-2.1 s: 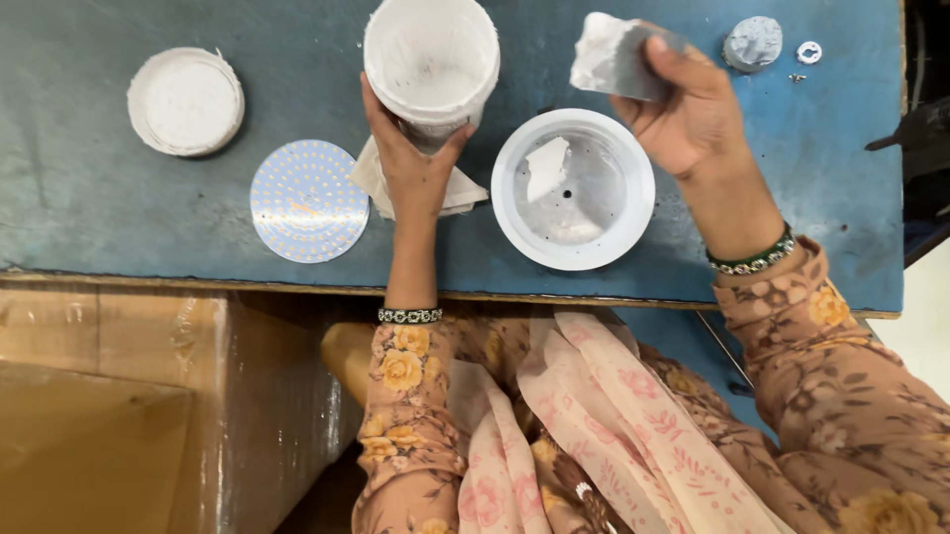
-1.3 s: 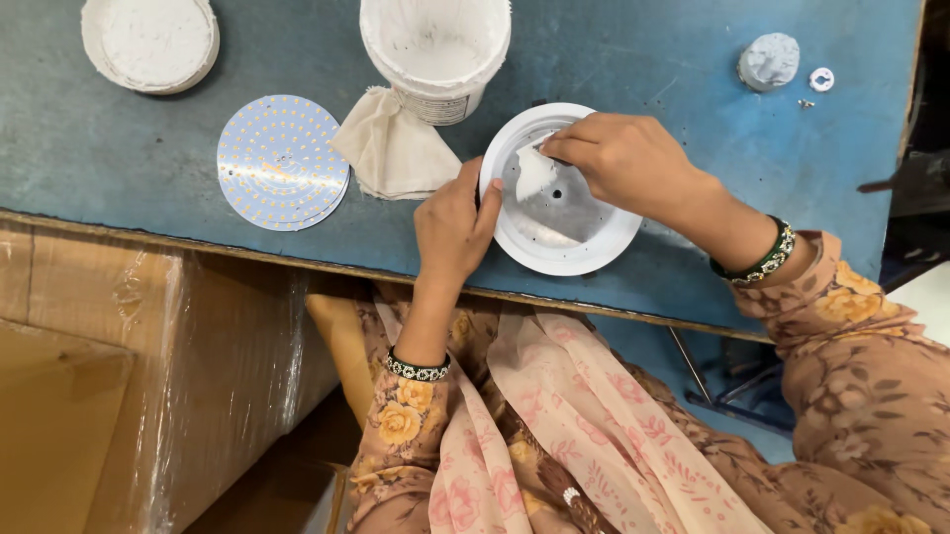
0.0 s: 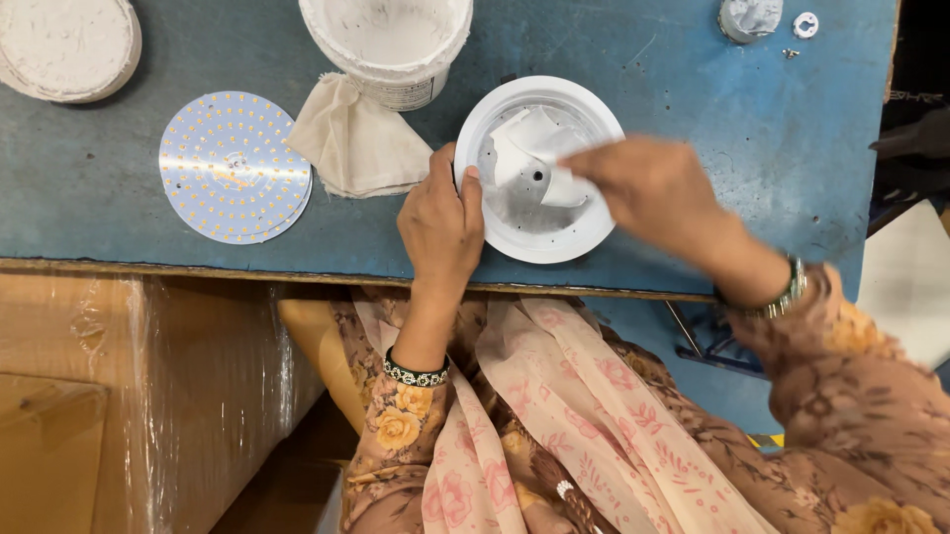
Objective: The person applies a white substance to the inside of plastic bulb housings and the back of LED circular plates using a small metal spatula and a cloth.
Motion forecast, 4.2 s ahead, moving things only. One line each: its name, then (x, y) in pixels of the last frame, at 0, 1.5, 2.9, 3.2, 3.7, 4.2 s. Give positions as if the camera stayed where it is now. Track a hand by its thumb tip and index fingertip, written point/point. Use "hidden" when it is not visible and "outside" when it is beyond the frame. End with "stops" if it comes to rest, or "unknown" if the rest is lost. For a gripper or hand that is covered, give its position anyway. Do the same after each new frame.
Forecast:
small metal spatula: (570, 174) (561, 217) (500, 185) (530, 205) (592, 203) (521, 157)
right hand: (587, 175)/(564, 164) (585, 222)/(576, 209) (515, 192)/(500, 183) (569, 214)/(529, 220) (655, 212)/(601, 216) (553, 153)/(526, 152)

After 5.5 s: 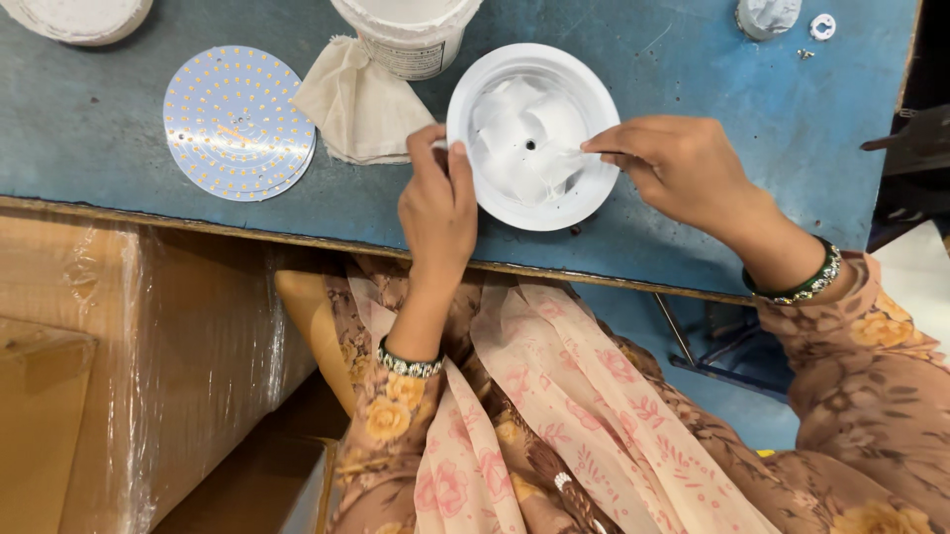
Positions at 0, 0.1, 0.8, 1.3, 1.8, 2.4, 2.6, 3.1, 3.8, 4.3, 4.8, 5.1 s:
small metal spatula: (597, 154) (594, 145) (578, 141) (573, 197) (561, 169) (544, 99) (525, 97) (504, 118) (565, 189) (544, 113) (549, 214) (635, 116)
white round bulb housing: (533, 138) (536, 148) (546, 160) (540, 157) (544, 155) (545, 157) (543, 156) (543, 156) (551, 157) (563, 157) (561, 155) (570, 137)
left hand: (457, 143)/(445, 130) (472, 182)/(457, 182) (477, 149)/(465, 124) (469, 153)/(453, 126) (472, 154)/(455, 126) (476, 152)/(460, 123) (476, 151)/(460, 122) (477, 147)/(462, 121) (477, 145)/(466, 122) (489, 141)/(478, 120) (488, 140)/(474, 120) (459, 158)/(438, 135)
right hand: (610, 157)/(588, 145) (607, 147)/(587, 133) (604, 153)/(584, 146) (601, 206)/(576, 194) (586, 171)/(568, 166) (555, 102)/(545, 93) (543, 104)/(537, 99) (526, 122)/(514, 115) (595, 185)/(566, 180) (560, 114)/(547, 107) (576, 206)/(551, 203) (631, 120)/(633, 100)

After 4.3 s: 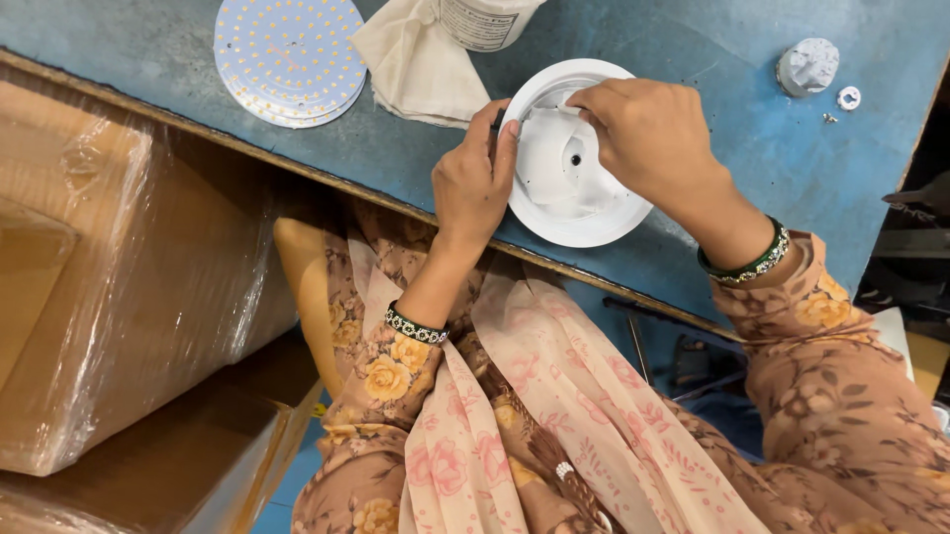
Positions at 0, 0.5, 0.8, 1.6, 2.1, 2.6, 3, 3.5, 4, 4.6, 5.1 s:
small metal spatula: (570, 108) (555, 205) (653, 131) (663, 112) (636, 137) (514, 189) (525, 209) (546, 155) (498, 172) (506, 154) (517, 141)
white round bulb housing: (580, 153) (580, 150) (590, 136) stops
circular LED plate: (289, 50) (289, 50) (289, 50) (310, 26) (448, 161) (481, 179) (464, 162) (491, 179) (493, 203) (496, 206) (499, 210)
left hand: (513, 123)/(506, 102) (511, 122)/(502, 101) (481, 132)/(464, 107) (371, 78)/outside (342, 178)/(453, 82) (427, 204)/(463, 87) (396, 174)/(435, 83) (425, 182)/(476, 92) (435, 218)/(473, 113) (447, 221)/(492, 123) (453, 225)/(487, 116)
right hand: (586, 112)/(574, 102) (583, 202)/(559, 194) (649, 133)/(655, 115) (657, 110)/(664, 94) (627, 134)/(625, 119) (547, 210)/(533, 195) (553, 229)/(547, 212) (574, 164)/(567, 149) (516, 214)/(504, 194) (546, 163)/(526, 153) (555, 149)/(543, 140)

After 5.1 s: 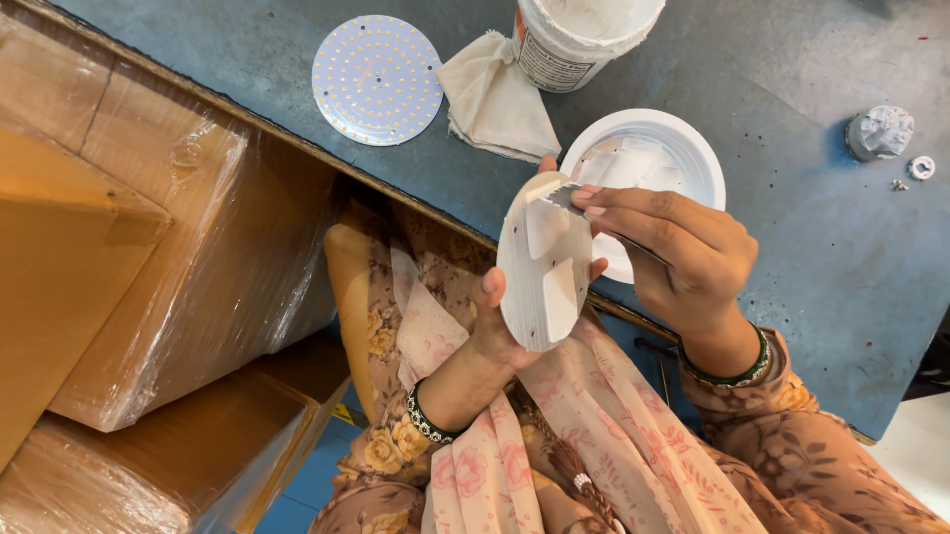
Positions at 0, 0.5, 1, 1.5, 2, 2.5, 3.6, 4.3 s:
small metal spatula: (572, 200) (559, 245) (558, 227) (560, 267) (556, 244) (565, 252) (573, 204) (523, 251)
circular LED plate: (545, 261) (524, 262) (515, 261) (502, 243) (509, 241) (498, 232) (521, 260) (502, 250)
left hand: (499, 273)/(542, 166) (463, 275)/(526, 167) (441, 259)/(525, 165) (435, 247)/(497, 150) (440, 244)/(503, 150) (430, 237)/(478, 139) (483, 297)/(505, 155) (465, 279)/(486, 150)
right hand: (609, 210)/(598, 203) (595, 260)/(577, 255) (578, 256)/(576, 242) (595, 274)/(580, 268) (597, 258)/(577, 252) (613, 261)/(591, 255) (569, 199)/(566, 180) (535, 260)/(519, 238)

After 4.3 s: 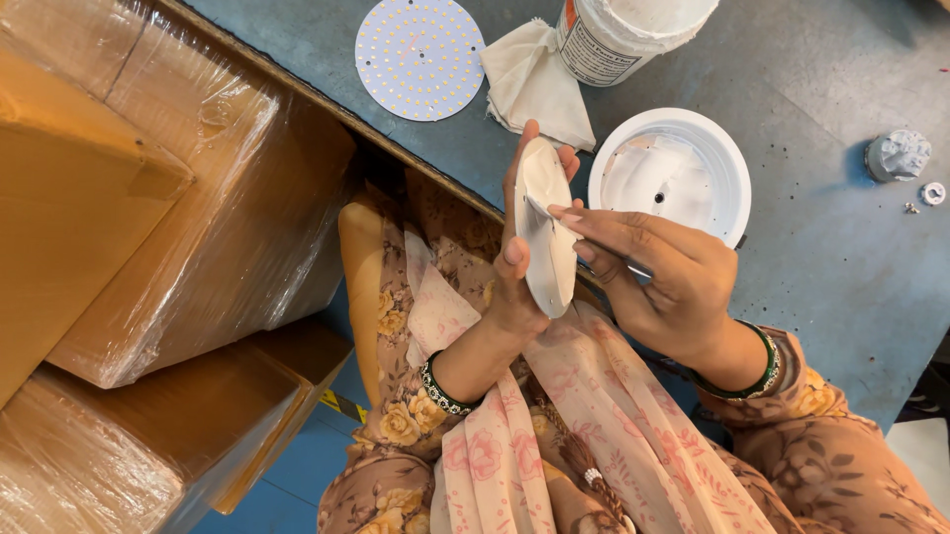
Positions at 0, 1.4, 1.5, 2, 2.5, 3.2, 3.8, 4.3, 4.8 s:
small metal spatula: (572, 227) (539, 233) (536, 264) (581, 191) (541, 200) (575, 227) (609, 202) (595, 220) (530, 227)
circular LED plate: (545, 227) (527, 228) (520, 224) (532, 235) (536, 239) (524, 242) (544, 239) (536, 238) (529, 243)
left hand: (515, 248)/(531, 130) (468, 239)/(515, 124) (457, 233)/(508, 127) (476, 253)/(525, 132) (501, 289)/(531, 138) (502, 311)/(519, 143) (561, 338)/(526, 154) (546, 310)/(516, 146) (506, 293)/(529, 150)
right hand: (580, 238)/(570, 212) (594, 246)/(574, 236) (590, 283)/(568, 272) (617, 203)/(612, 182) (577, 237)/(557, 208) (596, 228)/(588, 207) (615, 197)/(605, 178) (594, 218)/(587, 193) (564, 264)/(557, 239)

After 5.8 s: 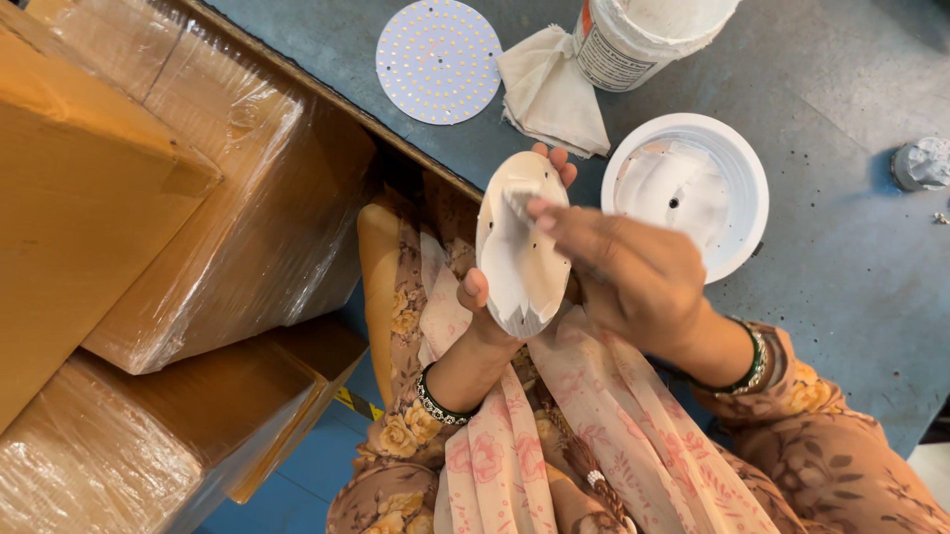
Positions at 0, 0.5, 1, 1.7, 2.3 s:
small metal spatula: (527, 208) (549, 189) (580, 197) (498, 265) (509, 218)
circular LED plate: (522, 245) (527, 242) (532, 243) (502, 220) (520, 223)
left hand: (469, 277)/(532, 153) (489, 279)/(527, 152) (502, 293)/(530, 153) (443, 234)/(508, 140) (472, 240)/(523, 149)
right hand: (560, 245)/(555, 223) (576, 216)/(567, 193) (586, 203)/(581, 181) (544, 294)/(519, 269) (555, 241)/(532, 217)

